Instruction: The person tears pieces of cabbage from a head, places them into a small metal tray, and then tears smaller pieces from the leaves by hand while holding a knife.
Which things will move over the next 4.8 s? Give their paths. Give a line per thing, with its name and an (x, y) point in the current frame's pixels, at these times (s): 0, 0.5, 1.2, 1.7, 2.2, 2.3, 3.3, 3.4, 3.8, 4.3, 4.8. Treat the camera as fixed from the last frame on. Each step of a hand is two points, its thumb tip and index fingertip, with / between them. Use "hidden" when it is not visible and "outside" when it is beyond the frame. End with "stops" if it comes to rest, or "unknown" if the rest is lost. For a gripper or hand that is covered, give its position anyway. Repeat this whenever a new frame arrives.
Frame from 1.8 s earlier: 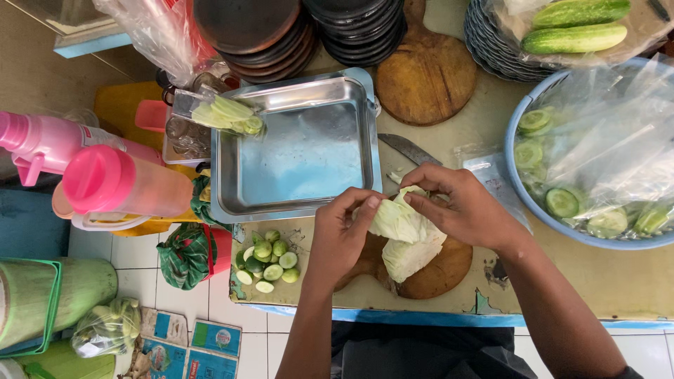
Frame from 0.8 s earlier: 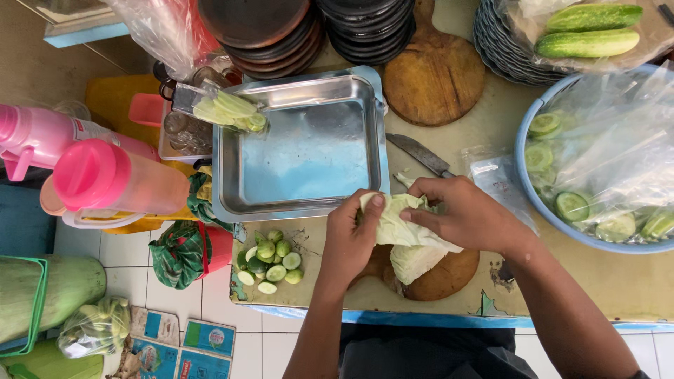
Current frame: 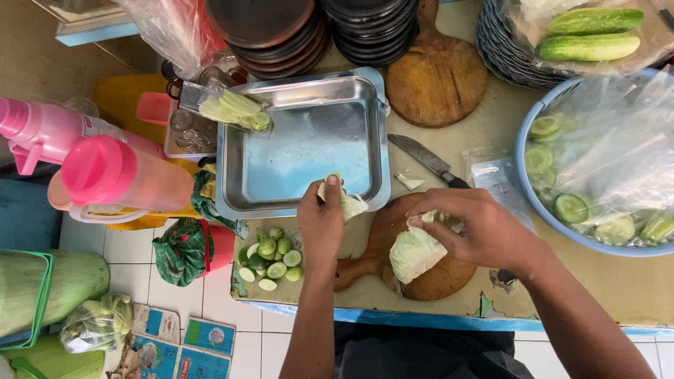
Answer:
pale green cabbage leaf: (348, 203) (366, 199) (383, 202) (387, 202) (379, 186) (376, 186) (382, 199) (385, 196) (385, 188) (406, 184) (398, 185)
whitish torn cabbage leaf piece: (434, 218) (408, 198) hidden hidden hidden hidden hidden hidden hidden hidden hidden
left hand: (336, 177)/(343, 184) (356, 190)/(362, 186) (371, 190)/(366, 190) (376, 193)/(373, 196) (379, 190)/(371, 195) (376, 189)/(371, 192) (370, 197)/(373, 192) (372, 193)/(374, 191) (384, 194)/(375, 184) (405, 196)/(398, 189) (395, 195)/(391, 192)
right hand: (418, 227)/(410, 216) (413, 203)/(398, 172) (398, 206)/(398, 206) (400, 197)/(398, 195) (385, 204)/(392, 193) (385, 205)/(391, 192) (394, 212)/(389, 195) (399, 203)/(398, 184) (399, 199)/(393, 172) (411, 195)/(398, 175) (410, 194)/(407, 180)

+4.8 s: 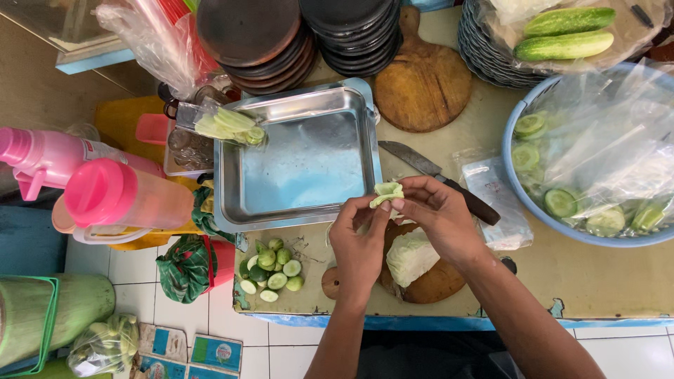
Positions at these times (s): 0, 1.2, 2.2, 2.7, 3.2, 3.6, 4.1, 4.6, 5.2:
pale green cabbage leaf: (388, 194) (402, 201) (646, 187) outside (584, 172) (511, 170) (491, 179) (502, 177) (504, 163)
small clear plastic bag with cucumber slice: hidden hidden hidden (551, 91) (416, 131) (440, 168) (457, 182) (469, 185) (467, 176)
left hand: (385, 203)/(381, 201) (392, 201)/(389, 194) (613, 86)/(568, 98) (555, 76)/(545, 83) (432, 110)/(425, 123) (444, 173)/(438, 171) (465, 187)/(455, 181) (473, 169)/(464, 170) (469, 161)/(462, 154)
right hand: (399, 201)/(396, 188) (408, 209)/(406, 200) (658, 199)/(659, 179) outside (582, 183)/(588, 167) (515, 179)/(510, 168) (494, 186)/(491, 180) (489, 181)/(505, 174) (497, 163)/(500, 163)

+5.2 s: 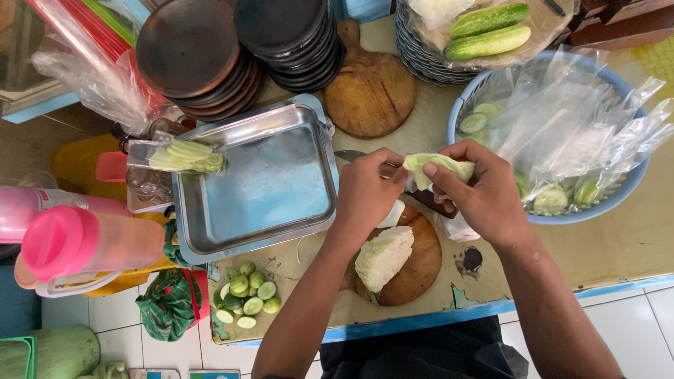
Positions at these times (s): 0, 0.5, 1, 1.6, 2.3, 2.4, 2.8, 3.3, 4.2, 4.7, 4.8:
pale green cabbage leaf: (436, 167) (435, 173) (430, 172) (425, 172) (415, 174) (412, 172) (415, 175) (411, 188) (408, 177) stops
small clear plastic bag with cucumber slice: (409, 182) (411, 185) (412, 181) (410, 182) (405, 181) (404, 180) (405, 181) (403, 195) (403, 185) (401, 175) (401, 176)
left hand: (407, 168)/(401, 162) (409, 171)/(405, 167) (407, 174)/(403, 170) (405, 175)/(399, 172) (399, 177)/(393, 173) (400, 177)/(393, 172) (398, 177)/(392, 174) (399, 191)/(395, 186) (397, 186)/(395, 183) (393, 175)/(391, 176) (393, 171)/(393, 174)
right hand: (429, 169)/(434, 167) (425, 177)/(435, 166) (416, 174)/(425, 168) (421, 181)/(422, 168) (411, 180)/(417, 169) (410, 177)/(418, 172) (406, 180)/(420, 172) (403, 193)/(402, 170) (405, 176)/(409, 162) (408, 173)/(410, 176) (403, 170)/(409, 154)

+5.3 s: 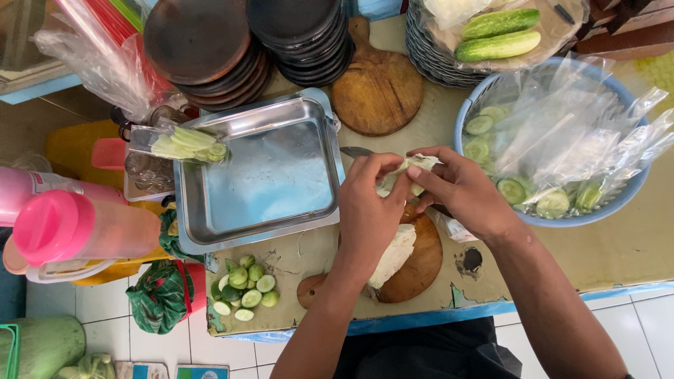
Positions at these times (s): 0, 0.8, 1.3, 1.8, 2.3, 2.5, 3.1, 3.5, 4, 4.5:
pale green cabbage leaf: (411, 171) (407, 182) (413, 185) (409, 169) (396, 178) (389, 181) (388, 193) (394, 189) (388, 203) (378, 200)
small clear plastic bag with cucumber slice: (402, 177) (401, 186) (410, 184) (402, 169) (396, 175) (391, 177) (388, 188) (394, 188) (388, 198) (381, 197)
left hand: (410, 171)/(399, 159) (405, 189)/(397, 173) (398, 186)/(399, 179) (408, 194)/(408, 187) (380, 164)/(382, 163) (384, 165)/(386, 165) (385, 173)/(383, 167) (386, 191)/(379, 183) (378, 193)/(371, 187) (383, 207)/(373, 191)
right hand: (414, 172)/(411, 158) (407, 174)/(414, 173) (408, 178)/(417, 172) (410, 177)/(417, 161) (413, 201)/(411, 170) (407, 194)/(402, 175) (396, 190)/(397, 178) (401, 198)/(394, 183) (404, 200)/(399, 187) (399, 212)/(395, 198)

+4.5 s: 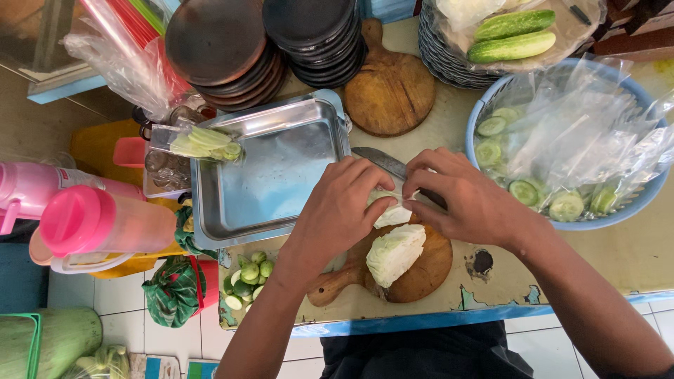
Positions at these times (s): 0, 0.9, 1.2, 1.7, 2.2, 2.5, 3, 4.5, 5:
pale green cabbage leaf: (390, 198) (390, 196) (393, 201) (392, 199) (369, 210) (365, 214) (347, 214) (360, 217) (354, 212)
small clear plastic bag with cucumber slice: (393, 196) (393, 194) (395, 199) (392, 197) (368, 210) (365, 217) (347, 211) (360, 220) (356, 215)
left hand: (394, 205)/(385, 190) (399, 205)/(383, 201) (404, 210)/(389, 197) (392, 214)/(380, 206) (363, 195)/(359, 189) (366, 214)/(359, 188) (339, 194)/(325, 192) (349, 214)/(347, 209) (350, 193)/(346, 192)
right hand: (410, 211)/(406, 197) (415, 191)/(419, 181) (410, 209)/(406, 189) (403, 215)/(407, 201) (378, 212)/(376, 197) (382, 215)/(372, 201) (367, 224)/(353, 221) (375, 227)/(368, 226) (375, 219)/(368, 223)

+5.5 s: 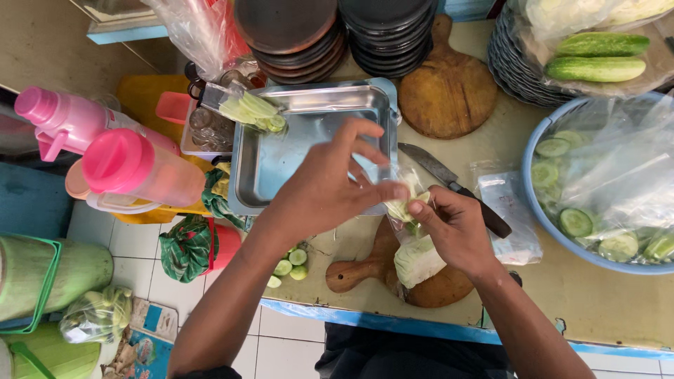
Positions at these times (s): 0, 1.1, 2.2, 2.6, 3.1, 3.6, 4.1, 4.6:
pale green cabbage leaf: (409, 205) (265, 95) (262, 110) (260, 110) (267, 101) stops
whitish torn cabbage leaf piece: (429, 205) (429, 205) (429, 205) (429, 205) (429, 205) (450, 200) (454, 190) (449, 206)
small clear plastic bag with cucumber slice: (408, 203) (263, 96) (265, 111) (263, 111) (271, 101) stops
left hand: (404, 179)/(381, 147) (248, 78)/(239, 83) (277, 130)/(252, 98) (278, 140)/(252, 104) (367, 177)/(352, 154) (438, 217)/(440, 203) (438, 177)/(439, 173) (458, 206)/(447, 203)
right hand: (411, 206)/(416, 219) (347, 201)/(351, 171) (294, 163)/(294, 125) (303, 163)/(300, 120) (413, 160)/(417, 138) (498, 240)/(503, 225) (486, 224)/(492, 202) (465, 206)/(460, 204)

